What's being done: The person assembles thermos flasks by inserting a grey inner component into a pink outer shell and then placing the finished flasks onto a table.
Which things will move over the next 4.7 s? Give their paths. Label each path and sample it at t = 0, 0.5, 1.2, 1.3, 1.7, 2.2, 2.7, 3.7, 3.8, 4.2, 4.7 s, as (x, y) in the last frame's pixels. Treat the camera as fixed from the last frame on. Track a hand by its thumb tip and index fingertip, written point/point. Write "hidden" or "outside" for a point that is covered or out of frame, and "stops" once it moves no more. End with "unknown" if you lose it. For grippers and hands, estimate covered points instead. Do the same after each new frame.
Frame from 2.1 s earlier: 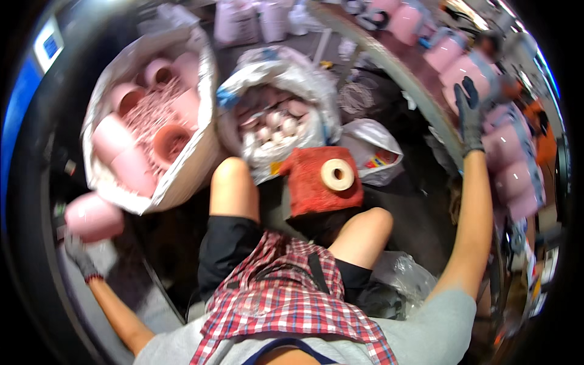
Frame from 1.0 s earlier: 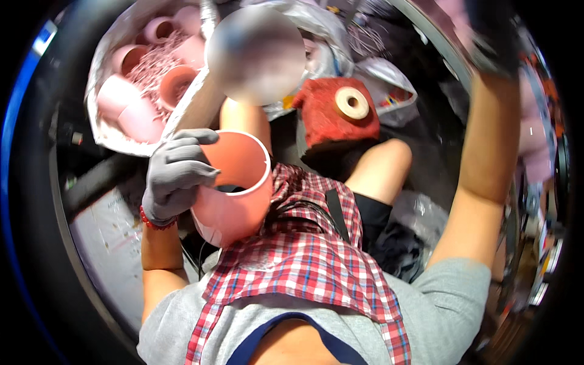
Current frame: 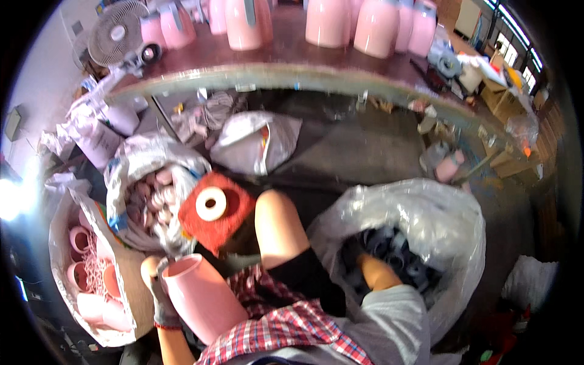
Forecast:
pink flask shell: (204, 297) (204, 277) (208, 302) (203, 308) (203, 321) (207, 310) (216, 317) (199, 305) (181, 290) (182, 233) (202, 219)
grey spout top with handle: hidden hidden (184, 271) (165, 288) (182, 302) (184, 273) (193, 284) (172, 267) (149, 258) (161, 200) (189, 197)
cream ring-shaped disc: (211, 203) (211, 203) (211, 203) (211, 203) (211, 203) (211, 203) (211, 203) (211, 203) (215, 199) (227, 172) (163, 185)
left hand: (154, 275)/(172, 261) (160, 270)/(175, 251) (182, 304)/(182, 236) (174, 311)/(189, 243) (182, 325)/(198, 253) (186, 329)/(192, 261) (189, 326)/(202, 266) (174, 295)/(158, 245) (153, 285)/(136, 241) (181, 221)/(136, 190) (201, 212)/(167, 181)
right hand: (344, 263)/(343, 246) (377, 246)/(388, 230) (189, 281)/(166, 258) (178, 302)/(145, 268) (222, 314)/(149, 271) (218, 306)/(176, 230) (236, 309)/(181, 252) (209, 200)/(203, 178) (218, 213)/(209, 178) (224, 184)/(225, 157) (169, 199)/(153, 166)

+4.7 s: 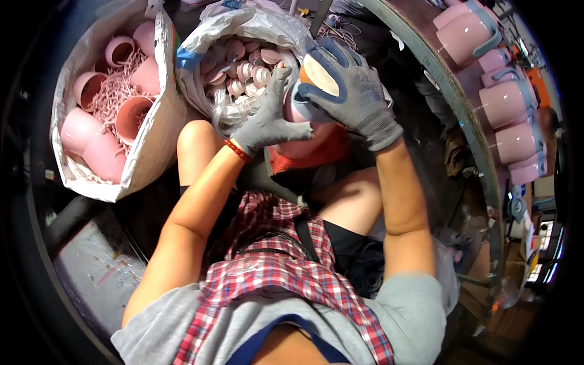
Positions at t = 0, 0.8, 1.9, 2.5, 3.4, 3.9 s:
pink flask shell: (304, 137) (268, 90) (326, 80) (320, 111) (305, 93) (303, 168)
grey spout top with handle: (306, 105) (222, 51) (281, 51) (242, 102) (192, 92) (273, 171)
cream ring-shaped disc: (318, 78) (313, 129) (318, 129) stops
pink flask lid: hidden hidden hidden (221, 107) (170, 103) (234, 202)
left hand: (310, 130)/(288, 70) (247, 83)/(208, 66) (225, 69)/(212, 71) (224, 68)/(242, 72) (159, 66)/(194, 51) (253, 227)/(280, 195)
right hand: (302, 95)/(313, 49) (315, 100)/(324, 88) (350, 89)/(347, 86) (346, 147)/(351, 135) (341, 167)/(395, 124) (292, 161)/(279, 141)

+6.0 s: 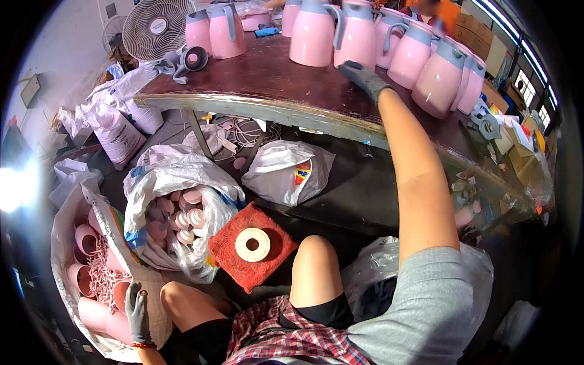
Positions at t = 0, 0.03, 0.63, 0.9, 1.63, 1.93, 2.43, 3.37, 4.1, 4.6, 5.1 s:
pink flask shell: (357, 46) (348, 43) (328, 38) (328, 38) (328, 38) (328, 38) (328, 38) hidden hidden hidden hidden
grey spout top with handle: (358, 9) (345, 8) (343, 9) (343, 9) (343, 9) (343, 9) (343, 9) hidden hidden hidden hidden
pink flask shell: hidden hidden hidden hidden hidden hidden hidden hidden outside hidden (160, 349)
pink plastic sprue: hidden hidden hidden hidden hidden hidden hidden hidden hidden (127, 356) (184, 344)
pink flask with grey top: (440, 80) (440, 80) (432, 78) (408, 62) (374, 41) (390, 44) (368, 31) hidden hidden hidden hidden
left hand: (141, 296)/(136, 284) (141, 297)/(135, 285) (134, 294)/(131, 284) (134, 290)/(131, 279) (129, 282)/(131, 277) (123, 269)/(126, 265) (127, 265)/(129, 260) outside outside outside (136, 354)/(135, 344)
right hand: (345, 67)/(354, 59) (339, 70)/(348, 59) (436, 85)/(448, 88) (407, 73)/(416, 71) (387, 47)/(406, 40) (401, 64)/(424, 56) (353, 56)/(360, 44) (290, 136)/(277, 118) (234, 293)/(224, 283) (194, 338)/(184, 324) (186, 358)/(194, 345)

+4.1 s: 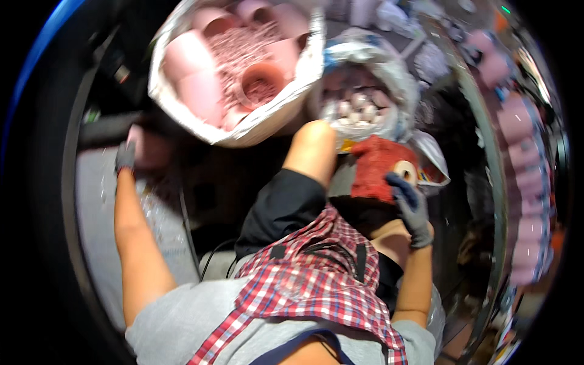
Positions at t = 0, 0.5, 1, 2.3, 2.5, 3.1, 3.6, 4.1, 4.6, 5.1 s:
pink flask shell: (150, 148) (157, 122) (296, 144) (337, 231) (348, 237) (335, 224) (333, 218) (326, 210) (371, 221) (377, 232)
grey spout top with handle: hidden hidden hidden hidden hidden hidden hidden hidden (382, 324) (438, 229)
pink plastic sprue: hidden (178, 114) (368, 184) (355, 194) (380, 225) hidden hidden hidden hidden hidden
left hand: (136, 141)/(130, 138) (110, 141)/(118, 128) (235, 123)/(248, 115) (330, 223)/(317, 217) (318, 246)/(296, 235) (322, 165)/(322, 166) (354, 153)/(364, 157) (319, 177)/(334, 150) (369, 216)/(377, 159) (363, 253)/(382, 180)
right hand: (395, 194)/(393, 180) (354, 187)/(358, 167) (353, 197)/(365, 194) (365, 213)/(377, 202) (413, 218)/(401, 213) (466, 173)/(463, 148) (376, 321)/(374, 321) (375, 300)/(372, 295) (378, 322)/(381, 320) (463, 259)/(464, 224)

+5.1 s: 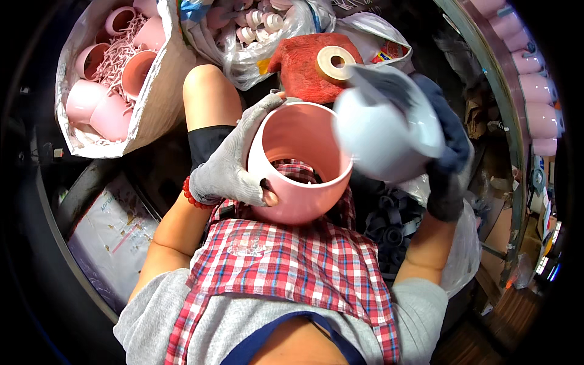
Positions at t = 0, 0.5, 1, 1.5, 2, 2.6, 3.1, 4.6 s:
cream ring-shaped disc: (336, 63) (336, 63) (336, 63) (336, 63) (337, 64) (342, 7) (390, 25) (337, 65)
pink flask shell: (299, 164) (291, 191) (296, 197) (284, 198) (317, 72) (325, 62) (293, 64) hidden
grey spout top with handle: (388, 123) (293, 134) (299, 141) (284, 138) outside (333, 25) (294, 3) hidden
left hand: (273, 209)/(280, 97) (277, 210)/(283, 108) (278, 207)/(288, 118) (293, 170)/(292, 78) (295, 63)/outside (337, 70)/(316, 2) (291, 66)/(267, 17) (105, 192)/(88, 204)
right hand: (442, 158)/(428, 102) (357, 154)/(346, 82) (338, 162)/(349, 92) (341, 138)/(330, 85) (326, 69)/(343, 43) (329, 22)/outside (378, 14)/(393, 6) unknown

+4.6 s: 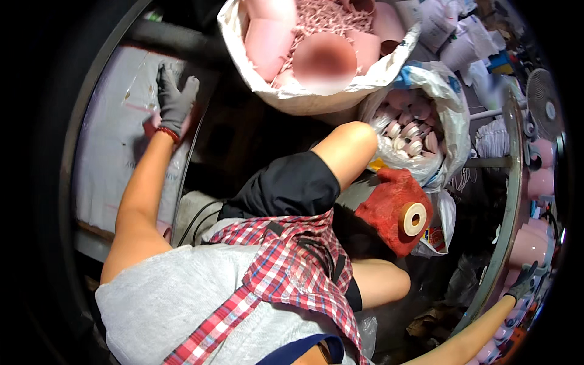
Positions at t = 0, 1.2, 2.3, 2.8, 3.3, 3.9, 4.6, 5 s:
pink flask shell: (167, 126) (337, 185) (340, 274) (342, 258) (345, 226) (347, 233) (379, 256) (372, 248)
pink plastic sprue: hidden (362, 179) (393, 275) (371, 286) hidden hidden hidden hidden
left hand: (195, 77)/(169, 62) (287, 232)/(334, 113) (342, 287)/(340, 254) (326, 291)/(314, 268) (370, 198)/(362, 193) (388, 183)/(388, 183) (393, 253)/(417, 188) (383, 272)/(408, 203)
right hand: (525, 280)/(527, 270) (378, 241)/(414, 211) (382, 286)/(397, 277) (376, 327)/(380, 314) (526, 240)/(545, 250) (406, 305)/(412, 295) (311, 300)/(312, 303) (322, 298)/(323, 302)

